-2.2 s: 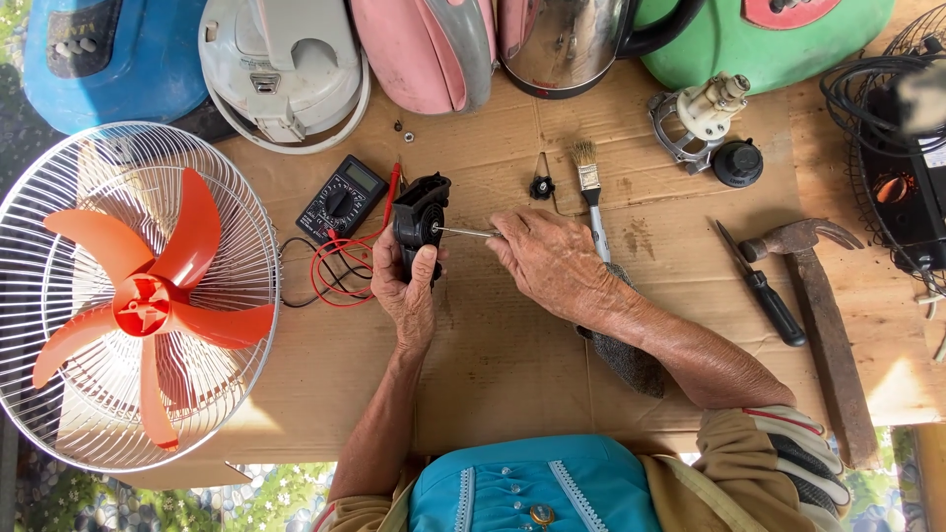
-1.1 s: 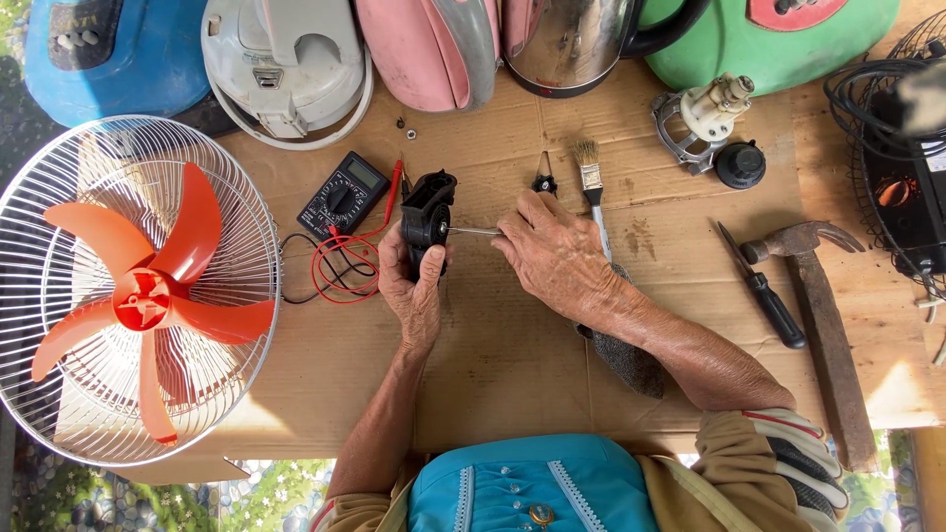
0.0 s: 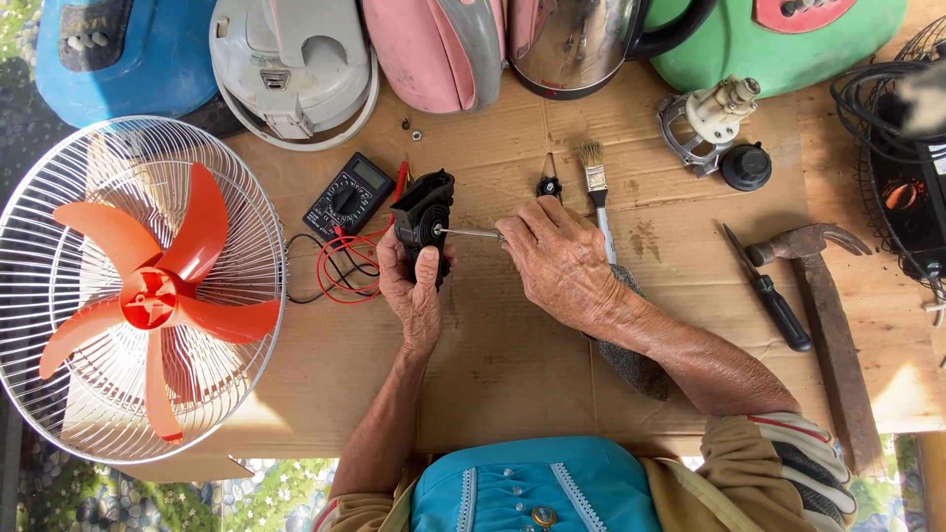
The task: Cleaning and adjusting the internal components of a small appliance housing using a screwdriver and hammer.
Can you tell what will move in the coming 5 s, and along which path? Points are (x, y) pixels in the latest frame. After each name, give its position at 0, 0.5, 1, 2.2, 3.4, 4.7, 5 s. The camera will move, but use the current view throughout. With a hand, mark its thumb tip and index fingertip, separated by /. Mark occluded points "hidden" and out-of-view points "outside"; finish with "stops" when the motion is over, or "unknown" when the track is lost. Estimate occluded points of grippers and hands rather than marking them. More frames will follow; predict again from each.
right hand: (506, 236)/(514, 235) (497, 248)/(493, 231) (494, 246)/(501, 239) (501, 239)/(502, 230) (497, 257)/(508, 250) (500, 247)/(510, 245) (493, 244)/(498, 233)

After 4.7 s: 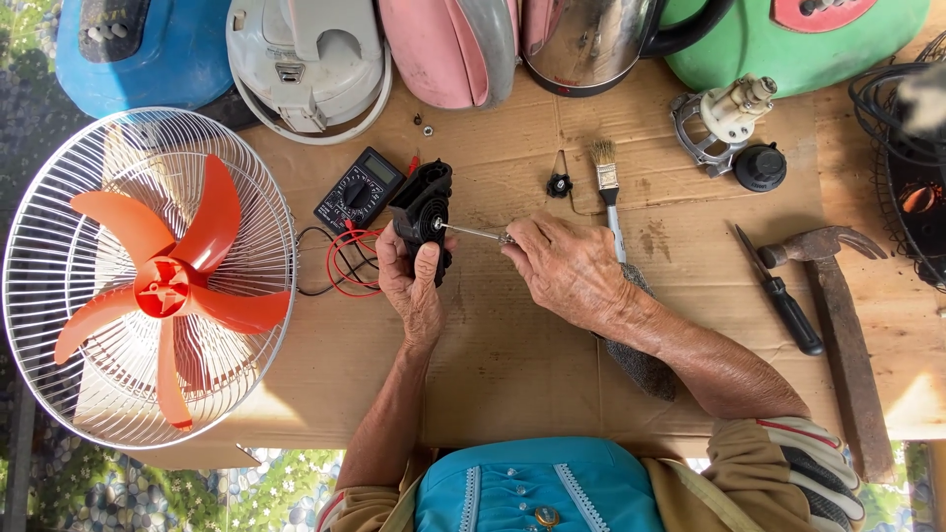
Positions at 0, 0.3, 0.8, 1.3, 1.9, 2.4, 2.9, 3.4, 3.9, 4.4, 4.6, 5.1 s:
black plastic fan neck housing: (423, 216) (423, 216) (425, 217) (427, 216) (429, 218) (425, 217) (421, 215) (421, 214) (425, 215) (422, 212) (417, 211) (465, 149)
thin clear-handled screwdriver: (497, 236) (496, 232) (496, 232) (499, 234) (502, 234) (499, 238) (496, 232) (495, 232) (499, 235) (499, 239) (491, 240) (539, 192)
left hand: (439, 243)/(410, 219) (428, 250)/(413, 215) (430, 248)/(407, 217) (426, 252)/(418, 217) (437, 243)/(412, 217) (434, 242)/(407, 218) (431, 242)/(405, 219) (436, 247)/(409, 214) (435, 251)/(397, 222) (436, 248)/(397, 218) (439, 244)/(389, 219) (475, 184)/(444, 154)
right hand: (510, 243)/(520, 242) (503, 240)/(508, 230) (511, 229)/(505, 230) (505, 237)/(507, 231) (515, 231)/(517, 235) (507, 241)/(508, 234) (498, 237)/(500, 224) (503, 229)/(518, 233) (509, 238)/(504, 226) (500, 244)/(508, 235) (491, 244)/(495, 242) (540, 202)/(542, 189)

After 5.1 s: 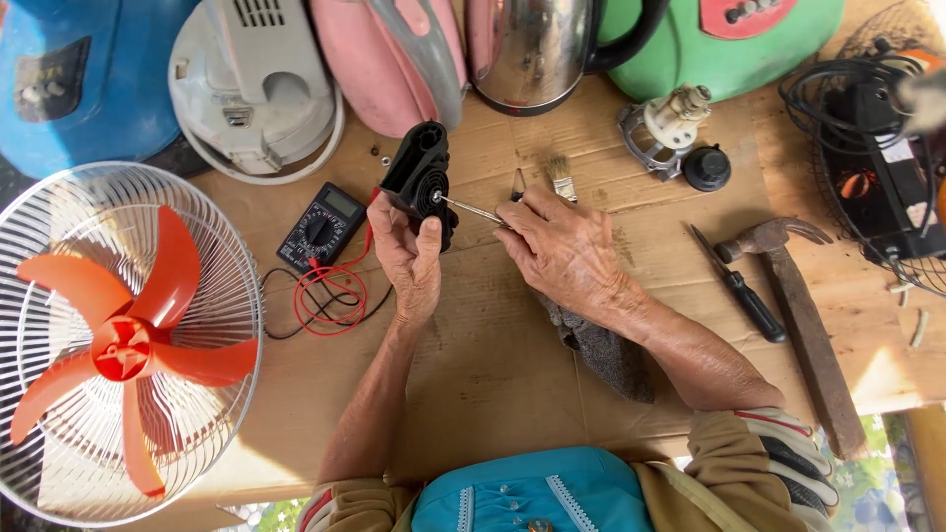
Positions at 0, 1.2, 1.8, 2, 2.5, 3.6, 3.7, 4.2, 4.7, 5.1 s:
black plastic fan neck housing: (420, 180) (384, 139) (356, 128) (366, 138) (378, 148) (356, 129) (355, 127) (364, 128) (370, 143) (360, 136)
thin clear-handled screwdriver: (495, 217) (483, 195) (468, 173) (462, 183) (463, 201) (455, 171) (452, 180) (457, 181) (465, 172) (462, 174)
left hand: (434, 214)/(399, 187) (395, 192)/(343, 147) (381, 188)/(320, 144) (381, 193)/(315, 148) (394, 190)/(339, 146) (371, 175)/(326, 130) (367, 179)/(322, 134) (375, 178)/(334, 134) (371, 167)/(351, 142) (369, 164)/(341, 143)
right hand: (497, 227)/(497, 214) (484, 203)/(488, 176) (464, 174)/(470, 150) (468, 184)/(473, 197) (462, 205)/(476, 238) (455, 182)/(453, 159) (465, 183)/(446, 185) (461, 166)/(451, 208) (448, 185)/(456, 174) (478, 164)/(461, 157)

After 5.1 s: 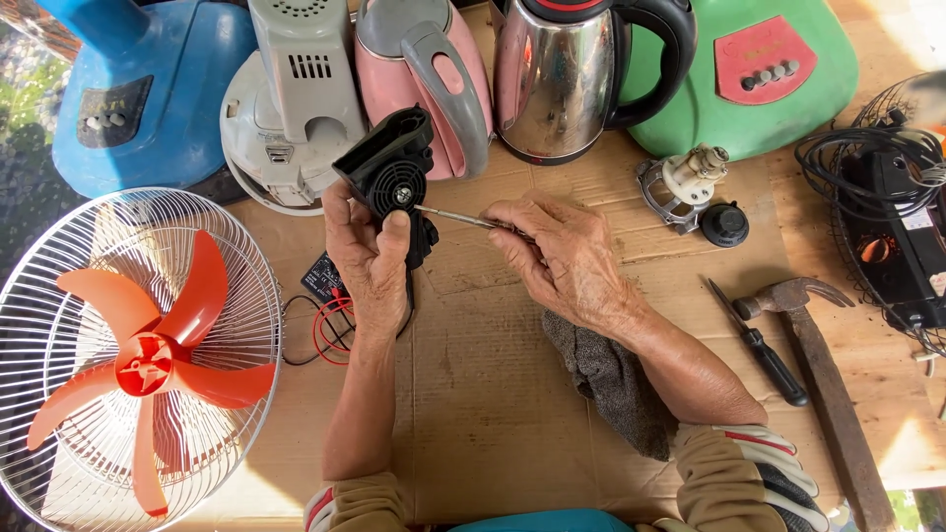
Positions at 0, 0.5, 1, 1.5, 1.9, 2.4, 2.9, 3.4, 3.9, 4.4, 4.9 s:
left hand: (398, 207)/(373, 185) (404, 209)/(367, 181) (415, 212)/(373, 185) (417, 211)/(368, 178) (408, 215)/(372, 188) (411, 220)/(377, 191) (411, 213)/(371, 182) (408, 209)/(364, 178) (409, 212)/(355, 168) (406, 212)/(363, 168) (400, 205)/(364, 169)
right hand: (502, 214)/(486, 206) (492, 224)/(479, 210) (494, 219)/(481, 214) (497, 223)/(505, 208) (494, 226)/(492, 196) (504, 224)/(499, 208) (491, 220)/(496, 203) (493, 221)/(489, 195) (479, 220)/(482, 208) (470, 228)/(474, 224) (482, 216)/(480, 193)

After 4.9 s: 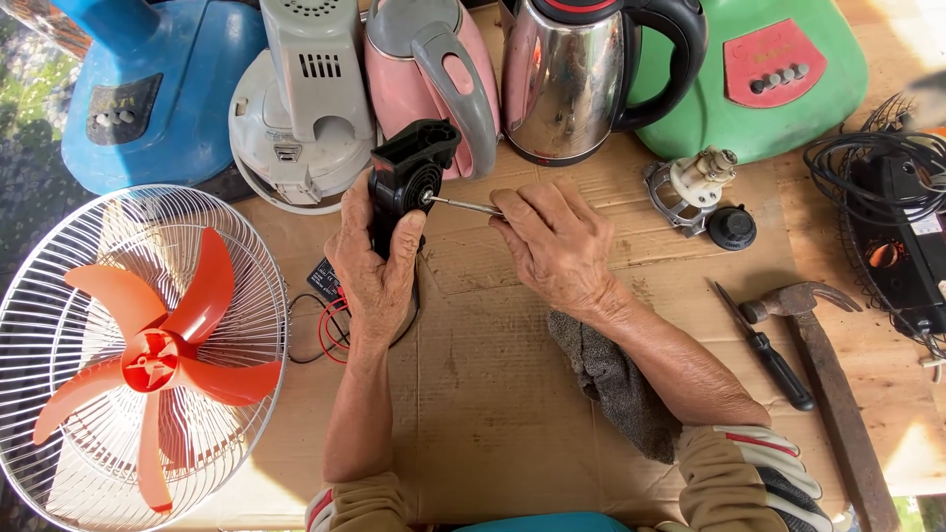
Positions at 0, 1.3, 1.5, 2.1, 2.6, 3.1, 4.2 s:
black plastic fan neck housing: (406, 183) (422, 214) (412, 217) (434, 278) (429, 272) (480, 289) (503, 289)
thin clear-handled screwdriver: (497, 211) (522, 234) (528, 233) (526, 265) (638, 243) (644, 239) (644, 239)
left hand: (411, 205)/(376, 168) (395, 205)/(440, 193) (369, 209)/(433, 203) (418, 280)/(437, 265) (452, 308)/(409, 275) (503, 331)/(449, 305) (504, 321)/(495, 298)
right hand: (492, 217)/(490, 194) (514, 241)/(515, 216) (515, 242)/(516, 216) (513, 269)/(519, 254) (626, 245)/(640, 239) (503, 320)/(505, 311) (530, 295)/(513, 287)

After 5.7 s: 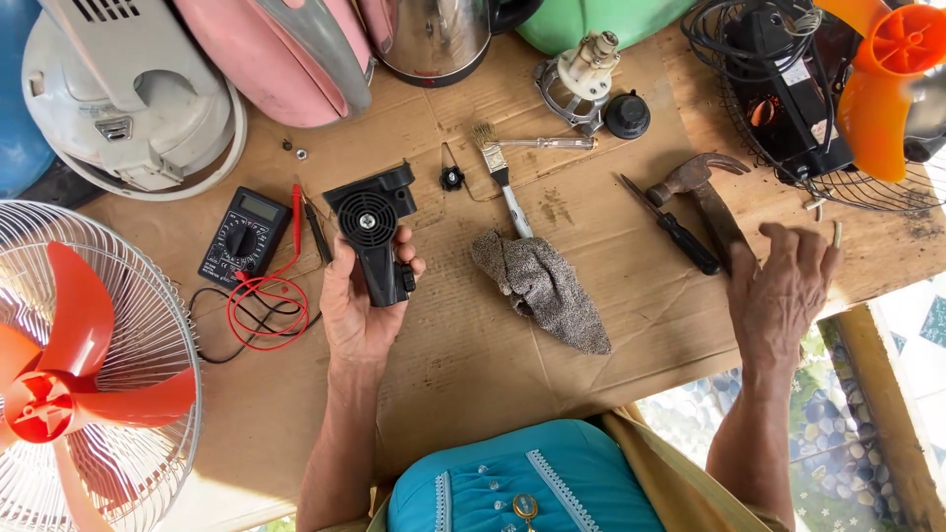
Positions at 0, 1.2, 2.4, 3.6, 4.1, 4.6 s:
black plastic fan neck housing: (374, 231) (400, 225) (376, 243) (358, 225) (385, 218) (383, 216)
rusty claw hammer with wooden handle: (729, 236) (591, 229) (479, 269) (483, 253) (488, 251) (486, 245)
left hand: (342, 246)/(380, 220) (392, 255)/(380, 233) (359, 276)/(363, 237) (390, 252)/(316, 215) (390, 249)/(336, 222) (392, 244)/(343, 216)
right hand: (743, 238)/(765, 227) (599, 278)/(638, 237) (512, 282)/(519, 247) (510, 265)/(523, 236) (518, 264)/(526, 237) (516, 260)/(526, 231)

